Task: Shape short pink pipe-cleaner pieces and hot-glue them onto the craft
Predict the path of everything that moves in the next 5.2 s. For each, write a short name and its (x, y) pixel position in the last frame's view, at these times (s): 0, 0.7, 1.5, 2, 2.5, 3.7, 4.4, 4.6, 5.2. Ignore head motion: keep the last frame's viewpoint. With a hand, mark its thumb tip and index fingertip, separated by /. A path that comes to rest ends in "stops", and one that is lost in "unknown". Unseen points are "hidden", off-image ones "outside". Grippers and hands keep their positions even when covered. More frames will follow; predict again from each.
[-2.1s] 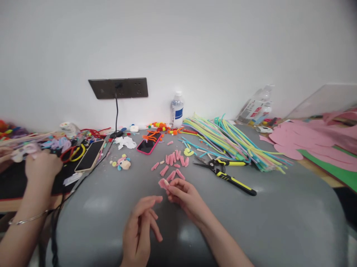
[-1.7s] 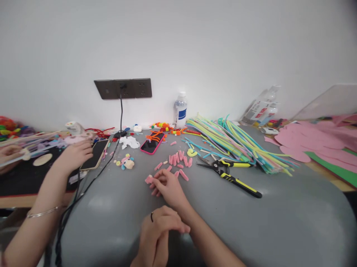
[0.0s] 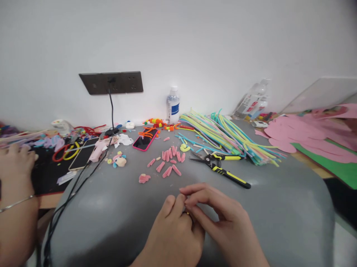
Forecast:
pink pipe-cleaner craft cluster: (144, 179) (144, 179) (144, 179) (144, 179) (144, 179) (144, 179) (143, 179) (144, 179) (137, 168)
left hand: (198, 217)/(195, 224) (198, 222)/(197, 219) (200, 227)/(193, 223) (199, 224)/(193, 218) (212, 229)/(204, 236) (209, 255)/(195, 260) (139, 186)/(140, 183) (141, 183)/(136, 177) (135, 171)/(136, 164)
right hand: (191, 202)/(188, 210) (189, 203)/(187, 208) (188, 202)/(187, 209) (190, 200)/(192, 210) (213, 194)/(212, 207) (205, 234)/(198, 231) (191, 178)/(192, 193) (189, 180)/(190, 194) (192, 177)/(192, 193)

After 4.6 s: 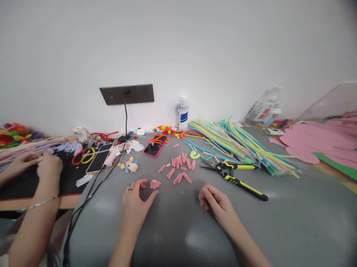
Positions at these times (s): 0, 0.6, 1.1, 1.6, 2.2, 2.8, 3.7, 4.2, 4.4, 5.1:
pink pipe-cleaner craft cluster: (155, 185) (149, 174) hidden hidden hidden (149, 173) stops
folded pink pipe-cleaner piece: (162, 169) (162, 169) (162, 169) (163, 168) (160, 166) (185, 199) (175, 195) (169, 192) (168, 190) (167, 188)
short pink pipe-cleaner piece: (176, 146) (176, 146) (176, 146) (176, 146) (176, 146) (176, 146) (176, 146) (176, 146) (175, 145) (174, 188)
folded pink pipe-cleaner piece: (177, 179) (177, 179) (177, 179) (177, 179) (177, 179) (177, 179) (179, 177) (187, 173) stops
left hand: (152, 189)/(147, 182) (147, 176)/(147, 169) (166, 174)/(166, 172) (165, 178)/(164, 176) (159, 167)/(159, 168) (184, 204)/(183, 197) (173, 195)/(172, 199) (169, 193)/(169, 197) (169, 190)/(167, 195) (170, 187)/(167, 190)
right hand: (201, 187)/(202, 202) (204, 185)/(205, 201) (191, 171)/(190, 171) (185, 168)/(183, 169) (194, 166)/(192, 166) (187, 195)/(186, 200) (177, 188)/(171, 182) (182, 151)/(176, 150) (176, 145)/(174, 147) (176, 185)/(176, 186)

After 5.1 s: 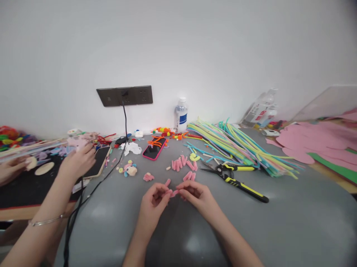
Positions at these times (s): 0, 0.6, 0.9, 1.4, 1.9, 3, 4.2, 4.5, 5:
folded pink pipe-cleaner piece: (168, 193) (180, 192) (182, 192) (183, 193) (181, 193) (183, 195) (164, 196) stops
short pink pipe-cleaner piece: (175, 193) (181, 189) (183, 189) (184, 190) (181, 190) (182, 192) (163, 193) stops
tiny cream pipe-cleaner piece: (168, 168) (168, 168) (168, 168) (168, 168) (168, 168) (168, 168) (167, 172) (161, 185) (161, 188)
left hand: (171, 192)/(168, 195) (184, 191)/(182, 193) (185, 193)/(181, 192) (185, 193)/(181, 193) (186, 195)/(176, 190) (185, 195)/(183, 191) (168, 194)/(165, 193) (164, 190)/(165, 190) (162, 187)/(164, 190)
right hand: (178, 190)/(177, 190) (183, 192)/(185, 192) (185, 188)/(183, 187) (186, 187)/(187, 188) (184, 192)/(186, 192) (182, 191)/(182, 194) (169, 171)/(168, 173) (163, 186)/(161, 189) (164, 188)/(163, 190)

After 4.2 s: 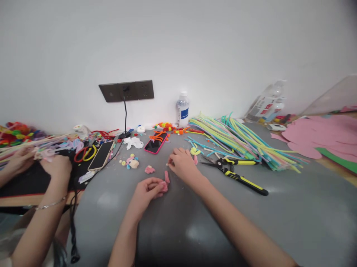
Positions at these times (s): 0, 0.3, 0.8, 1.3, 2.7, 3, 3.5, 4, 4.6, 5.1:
folded pink pipe-cleaner piece: (163, 187) (162, 187) (162, 187) (162, 189) (171, 174) (178, 177) (209, 164) (208, 166) (204, 168) (196, 179)
short pink pipe-cleaner piece: (163, 184) (162, 184) (162, 184) (162, 186) hidden hidden hidden (162, 182) (170, 179) (179, 176)
tiny cream pipe-cleaner piece: (167, 165) (161, 177) (161, 179) (163, 182) hidden hidden hidden hidden (160, 161) (160, 161)
left hand: (167, 185)/(165, 184) (164, 181)/(165, 182) (162, 178)/(164, 181) (166, 182)/(165, 184) (168, 177)/(171, 170) (166, 173)/(172, 173) (164, 167)/(171, 170) (163, 166)/(168, 164) (154, 181)/(162, 181) (179, 173)/(175, 169)
right hand: (169, 164)/(168, 167) (163, 177)/(162, 180) (164, 180)/(163, 182) (164, 181)/(164, 184) (177, 177)/(172, 173) (179, 176)/(180, 177) (210, 164)/(209, 167) (211, 165)/(210, 163) (208, 167)/(206, 168) (202, 174)/(198, 177)

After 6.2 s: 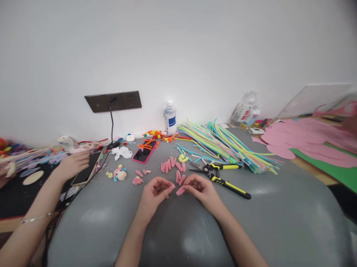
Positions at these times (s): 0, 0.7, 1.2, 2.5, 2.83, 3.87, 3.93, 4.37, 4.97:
pink hot glue gun: (24, 170) (24, 170) (24, 170) (24, 170) (24, 170) (24, 170) (24, 170) (24, 170) (104, 150)
folded pink pipe-cleaner piece: (181, 191) (182, 188) (176, 193) (168, 185) stops
short pink pipe-cleaner piece: (172, 187) (139, 175) hidden hidden hidden (144, 184) (143, 185) (120, 193) (99, 198)
left hand: (173, 189)/(169, 186) (148, 175)/(151, 170) (175, 193)/(175, 197) (143, 171)/(145, 172) (141, 166)/(144, 166) (148, 188)/(150, 188) (147, 189)/(149, 189) (120, 192)/(123, 193) (99, 196)/(106, 198)
right hand: (184, 185)/(186, 187) (185, 184)/(186, 185) (180, 183)/(182, 189) (183, 178)/(183, 179) (184, 177)/(183, 176) (143, 182)/(145, 184) (141, 183)/(144, 186) (116, 161)/(116, 165) (99, 157)/(100, 151)

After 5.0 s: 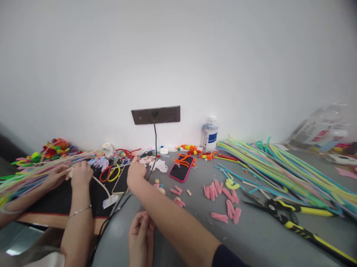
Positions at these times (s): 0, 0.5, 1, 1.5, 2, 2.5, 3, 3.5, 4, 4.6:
pink hot glue gun: (145, 161) (126, 158) (224, 171) (303, 250) (288, 253) (284, 252) (284, 253) (288, 236) (242, 216) (238, 225)
short pink pipe-cleaner piece: (145, 215) (147, 216) (171, 214) (202, 212) (209, 217) (209, 218) (207, 218) (199, 215) (179, 210) (176, 207)
left hand: (146, 214)/(148, 216) (147, 215)/(147, 215) (162, 235)/(167, 230) (206, 211)/(202, 212) (208, 218)/(208, 219) (210, 219)/(211, 221) (207, 219)/(207, 220) (200, 216)/(197, 217) (181, 210)/(177, 210) (177, 207)/(174, 207)
right hand: (137, 166)/(138, 159) (128, 168)/(132, 158) (229, 186)/(224, 193) (309, 265)/(270, 260) (288, 266)/outside outside (282, 266)/outside (284, 243)/(269, 260) (235, 214)/(238, 240) (204, 185)/(206, 191)

